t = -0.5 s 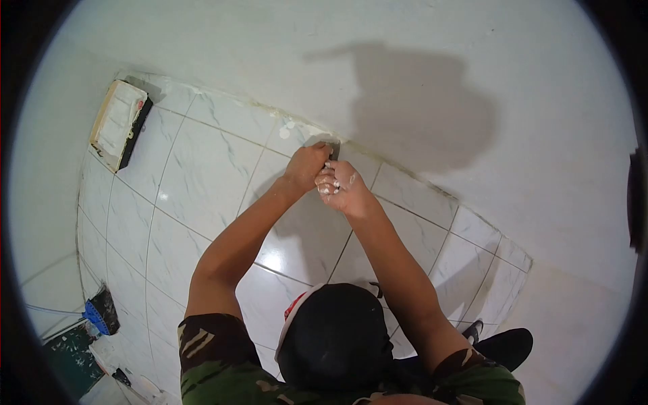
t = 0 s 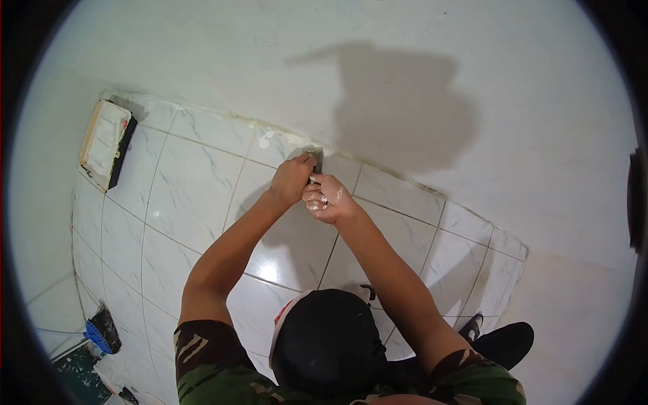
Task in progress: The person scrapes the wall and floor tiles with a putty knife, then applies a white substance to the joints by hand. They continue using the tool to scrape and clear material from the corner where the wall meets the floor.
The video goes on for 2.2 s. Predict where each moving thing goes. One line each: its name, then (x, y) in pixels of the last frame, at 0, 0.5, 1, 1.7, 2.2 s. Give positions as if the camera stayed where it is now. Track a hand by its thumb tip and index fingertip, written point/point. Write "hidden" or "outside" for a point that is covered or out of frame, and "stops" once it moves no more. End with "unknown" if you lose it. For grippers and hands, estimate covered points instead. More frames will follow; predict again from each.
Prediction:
metal putty knife with dark handle: (316, 167) (318, 158) (324, 170) (406, 234) (482, 268)
left hand: (308, 181)/(310, 164) (312, 173)/(313, 157) (315, 185)/(318, 166) (390, 258)/(389, 248) (421, 291)/(421, 281)
right hand: (310, 174)/(319, 183) (315, 166)/(323, 174) (320, 178)/(328, 189) (420, 248)/(417, 257) (491, 286)/(495, 280)

